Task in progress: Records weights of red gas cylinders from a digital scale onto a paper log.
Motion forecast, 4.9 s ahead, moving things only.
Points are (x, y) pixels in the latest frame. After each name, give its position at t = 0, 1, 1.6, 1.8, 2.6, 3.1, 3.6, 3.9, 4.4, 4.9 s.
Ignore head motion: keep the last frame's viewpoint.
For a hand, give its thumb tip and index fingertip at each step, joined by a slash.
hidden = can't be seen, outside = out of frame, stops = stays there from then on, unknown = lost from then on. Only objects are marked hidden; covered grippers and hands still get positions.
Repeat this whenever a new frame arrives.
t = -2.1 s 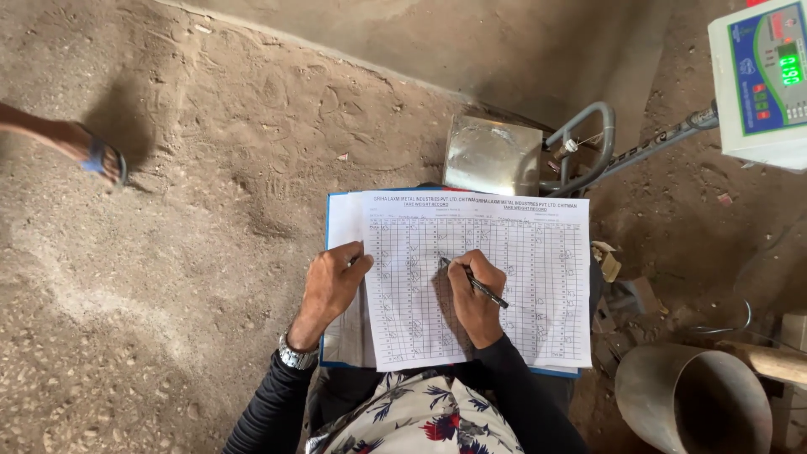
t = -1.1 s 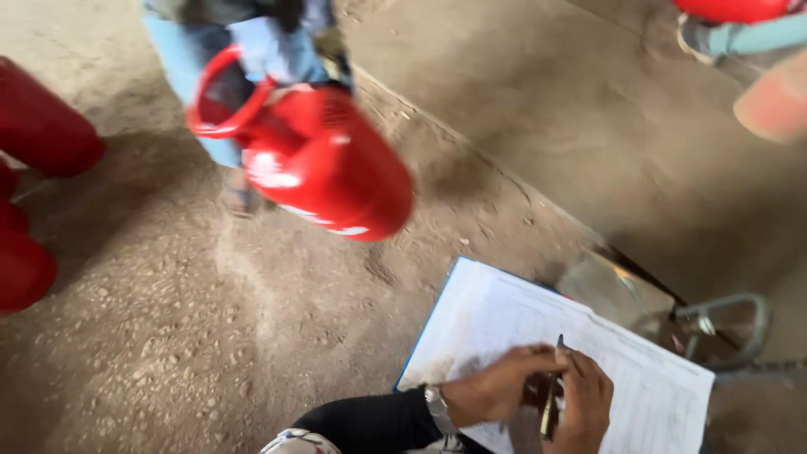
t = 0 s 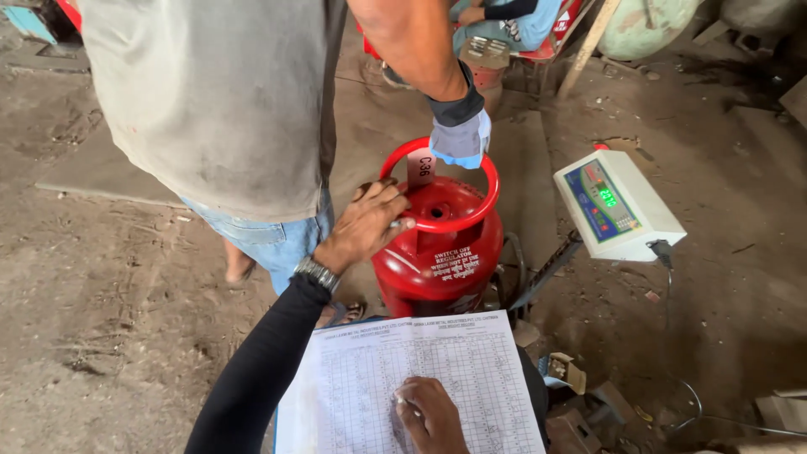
black pen: (400, 224) (466, 192) (402, 284) (394, 342) (424, 355) (422, 363) (459, 379) (415, 358) (418, 370) (421, 369)
small white chalk piece: (400, 399) hidden hidden hidden hidden (437, 344) hidden hidden hidden hidden
left hand: (413, 224)/(406, 207) (477, 198)/(462, 187) (420, 277)/(432, 295) (411, 338)/(419, 349) (439, 350)/(435, 357) (419, 340)/(445, 339) (415, 392)/(408, 375) (405, 405)/(395, 380) (397, 402)/(389, 371) (399, 405)/(390, 373)

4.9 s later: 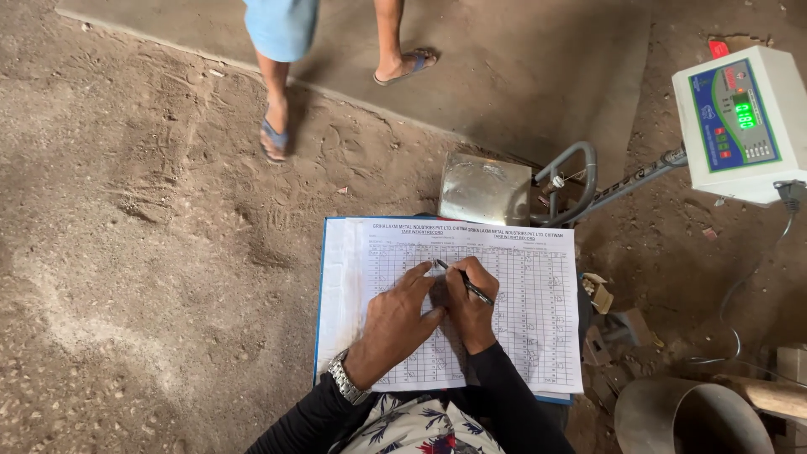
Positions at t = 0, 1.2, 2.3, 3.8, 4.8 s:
black pen: (464, 281) (423, 278) hidden hidden hidden
white paper log sheets: (469, 305) (469, 305) (451, 341) (494, 377) (515, 321)
red gas cylinder: hidden hidden hidden (572, 223) (526, 144)
left hand: (439, 314)/(432, 282) (433, 257)/(449, 258) outside outside (550, 89)/(540, 63)
right hand: (451, 269)/(452, 276) (457, 278)/(460, 265) (377, 331)/(380, 325) (378, 337)/(377, 326) (378, 321)/(383, 325)

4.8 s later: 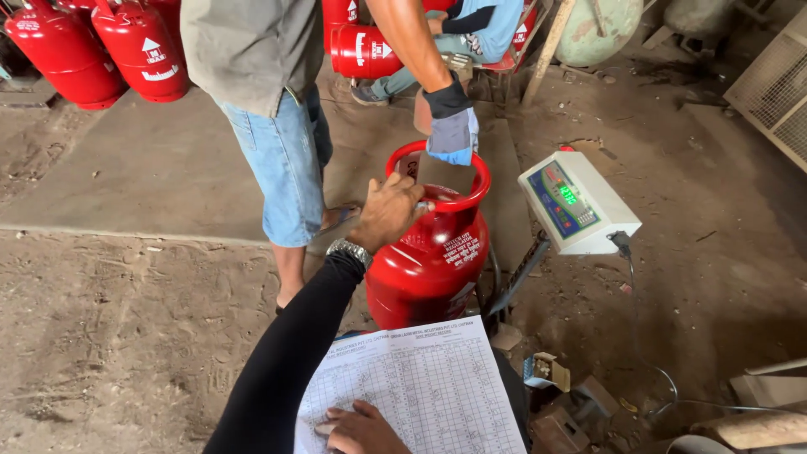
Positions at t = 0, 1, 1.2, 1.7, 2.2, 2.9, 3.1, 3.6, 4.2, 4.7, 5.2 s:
black pen: hidden hidden hidden (390, 349) (408, 349) (400, 386) (423, 420) (501, 442) outside outside outside
white paper log sheets: (410, 393) (411, 403) (400, 373) (400, 373) (400, 373) (400, 373) (400, 373) (401, 405) (393, 406) (384, 404) (387, 403)
left hand: (431, 211)/(421, 194) (435, 214)/(432, 199) (397, 245)/(404, 260) (405, 344)/(403, 356) (422, 347)/(417, 350) (391, 362)/(427, 359) (394, 378)/(430, 388) (420, 427)/(407, 394) (318, 407)/(312, 386) (317, 407)/(306, 391) (317, 406)/(308, 391)
right hand: (332, 449)/(339, 453) (322, 448)/(324, 444) (330, 437)/(330, 432) (460, 320)/(451, 310) (469, 228)/(470, 225) (403, 400)/(403, 373) (426, 422)/(424, 414) outside/(488, 430) outside/(398, 441) outside outside

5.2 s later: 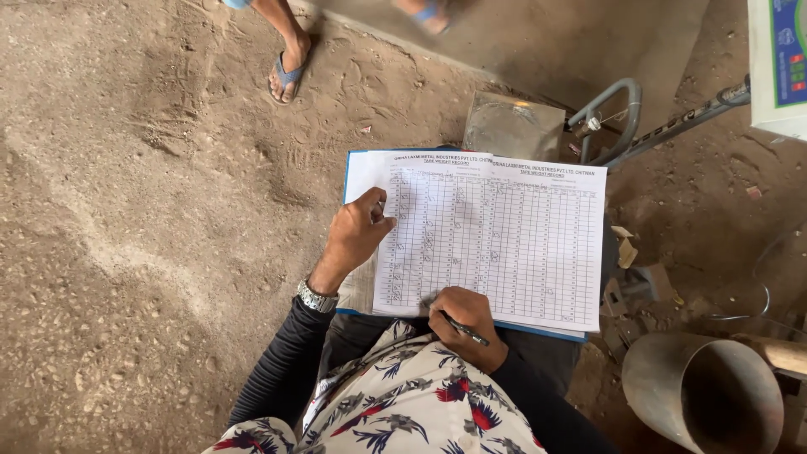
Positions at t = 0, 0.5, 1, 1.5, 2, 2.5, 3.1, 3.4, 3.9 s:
black pen: (462, 328) (464, 326) (459, 332) (489, 309) (463, 305) (504, 294) (433, 236) (404, 195) hidden
white paper log sheets: (489, 242) (489, 244) (487, 249) (517, 255) (522, 282) (483, 269) (453, 255) (478, 251) (500, 258)
red gas cylinder: hidden hidden hidden hidden hidden outside outside outside (538, 74)
left hand: (392, 221)/(383, 205) (390, 223)/(381, 207) (387, 229)/(379, 215) (468, 257)/(453, 217) (476, 286)/(474, 242) (466, 237)/(476, 230) (455, 231)/(469, 234) (428, 174)/(436, 158) (504, 65)/(492, 48)
right hand: (433, 311)/(438, 313) (436, 308)/(439, 313) (432, 318)/(437, 322) (468, 287)/(471, 283) (449, 283)/(447, 284) (479, 282)/(476, 271) (493, 246)/(492, 236) (442, 275)/(440, 266) (436, 285)/(438, 282)

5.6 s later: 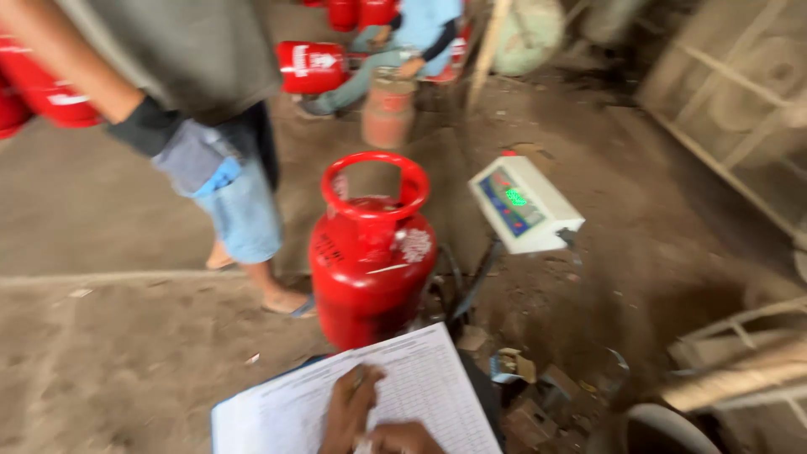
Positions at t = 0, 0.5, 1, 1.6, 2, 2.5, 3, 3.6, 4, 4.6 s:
black pen: (357, 381) (374, 387) (382, 379) (407, 441) (355, 451) outside (452, 415) (423, 414) stops
white paper log sheets: (378, 397) (378, 397) (378, 397) (378, 397) (376, 434) (387, 424) (370, 421) stops
left hand: (375, 375)/(383, 383) (387, 380)/(385, 384) (392, 367)/(385, 385) (357, 421)/(381, 422) (290, 453)/(277, 439) (284, 446)/(274, 430) (354, 448)/(356, 395) (391, 427)/(371, 380) stops
right hand: (391, 448)/(394, 453) (404, 249)/(405, 244) (402, 281)/(404, 280) (393, 453)/(396, 440) outside (432, 442)/(429, 432) (460, 418)/(441, 392) (407, 402)/(408, 410) (410, 402)/(413, 409) (412, 396)/(416, 407)

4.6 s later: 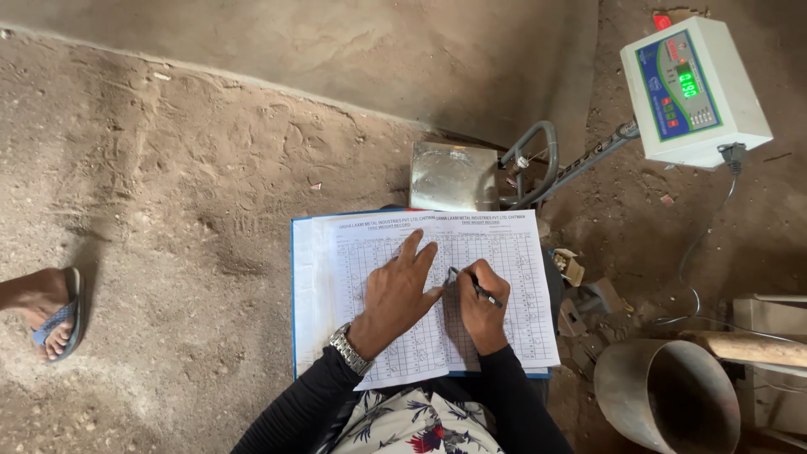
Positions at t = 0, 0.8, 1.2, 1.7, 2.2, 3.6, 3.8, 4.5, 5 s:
black pen: (477, 288) (421, 280) (426, 250) (445, 263) (451, 263) (501, 66) (499, 63) (438, 211) (434, 242)
white paper log sheets: (443, 296) (443, 296) (443, 296) (443, 296) (443, 296) hidden hidden (464, 256) (464, 256)
red gas cylinder: hidden hidden hidden (33, 326) (33, 326) (481, 117) (481, 119) (488, 111) (488, 111)
small white chalk piece: hidden hidden (478, 248) (470, 261) (473, 258) hidden hidden (430, 281) (529, 114)
left hand: (440, 293)/(432, 246) (439, 256)/(452, 257) (443, 246)/(445, 246) (460, 265)/(452, 257) (462, 266)/(454, 259) (510, 72)/(495, 41) (513, 71)/(489, 55) (457, 203)/(461, 219) (449, 240)/(445, 243)
right hand: (465, 270)/(467, 282) (434, 284)/(442, 260) (479, 252)/(477, 246) stops

